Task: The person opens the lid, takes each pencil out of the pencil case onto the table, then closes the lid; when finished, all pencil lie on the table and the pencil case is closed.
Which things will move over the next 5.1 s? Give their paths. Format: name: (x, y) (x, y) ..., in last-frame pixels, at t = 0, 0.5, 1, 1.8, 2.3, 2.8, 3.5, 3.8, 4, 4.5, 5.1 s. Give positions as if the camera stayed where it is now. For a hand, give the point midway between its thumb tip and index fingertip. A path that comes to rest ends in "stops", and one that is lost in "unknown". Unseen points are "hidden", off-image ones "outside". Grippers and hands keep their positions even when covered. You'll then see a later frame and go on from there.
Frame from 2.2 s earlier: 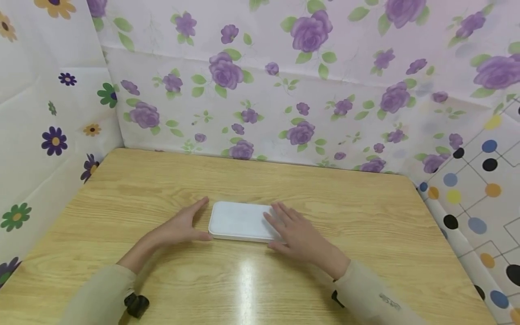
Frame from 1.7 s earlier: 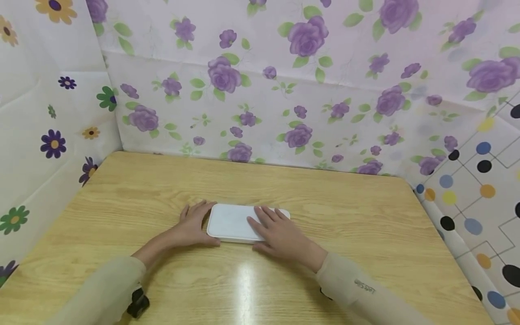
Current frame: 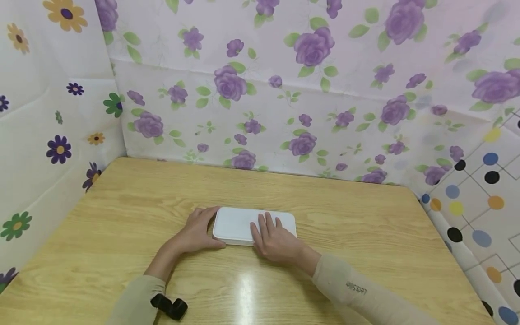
white pencil case lid: (253, 225) (253, 223) (253, 214) (257, 194) stops
right hand: (251, 231) (258, 228) (279, 220) (291, 189) (288, 186) (287, 191) (291, 185) (294, 184) (284, 192) (265, 219) (263, 223)

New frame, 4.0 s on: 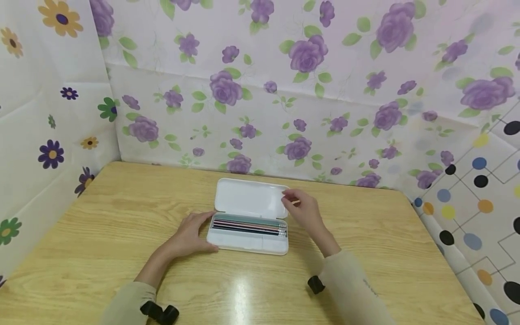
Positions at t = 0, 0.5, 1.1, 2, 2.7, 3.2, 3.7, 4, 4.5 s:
red striped pencil: (249, 227) (249, 227) (249, 225) (250, 219) (277, 188) (302, 189) (309, 203) (307, 209) (305, 211)
right hand: (279, 196) (260, 223) (258, 227) (259, 222) (279, 199) (298, 196) (305, 207) (303, 213) (301, 215)

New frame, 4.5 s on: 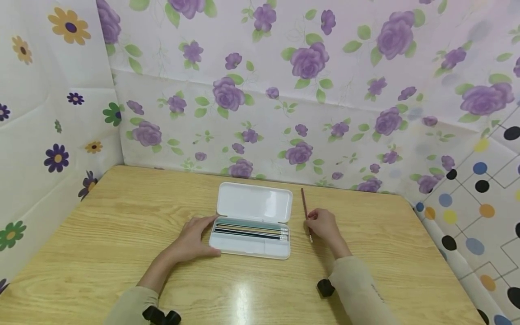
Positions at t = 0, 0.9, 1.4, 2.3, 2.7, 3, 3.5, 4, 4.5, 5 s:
dark striped pencil: hidden (250, 234) (250, 234) (250, 233) (251, 230) (251, 229) (250, 224) (254, 217) (266, 203) (289, 194)
right hand: (303, 219) (295, 208) (269, 220) (255, 231) (255, 230) (255, 229) (255, 224) (254, 220) (264, 207) (286, 197)

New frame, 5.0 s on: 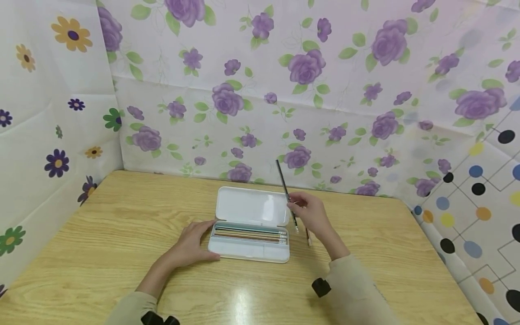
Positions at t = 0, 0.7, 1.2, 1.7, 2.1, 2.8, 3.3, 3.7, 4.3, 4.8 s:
dark striped pencil: (288, 197) (312, 208) (314, 217) stops
right hand: (285, 200) (308, 208) (309, 217) (308, 217) (307, 216) (303, 208) (275, 222) (262, 235) (260, 240) (261, 232)

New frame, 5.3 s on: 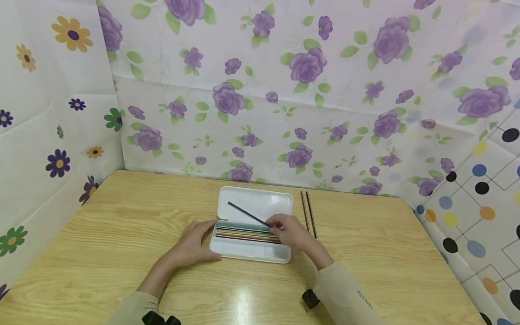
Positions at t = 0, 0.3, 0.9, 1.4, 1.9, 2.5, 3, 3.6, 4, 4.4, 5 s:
dark striped pencil: (259, 220) (262, 217) (272, 199) (298, 199) (320, 209) (320, 217) stops
right hand: (265, 225) (266, 223) (274, 211) (296, 204) (316, 215) (316, 222) (315, 222) (312, 213) (282, 219) (267, 224) (260, 230)

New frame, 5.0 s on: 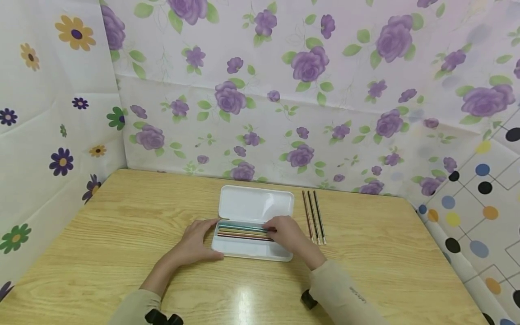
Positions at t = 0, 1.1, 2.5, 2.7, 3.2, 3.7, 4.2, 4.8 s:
teal pencil: (253, 228) (257, 219) (309, 199) (316, 203) (327, 216) stops
right hand: (261, 229) (262, 224) (305, 203) (313, 206) (323, 218) (321, 220) (321, 219) (315, 206)

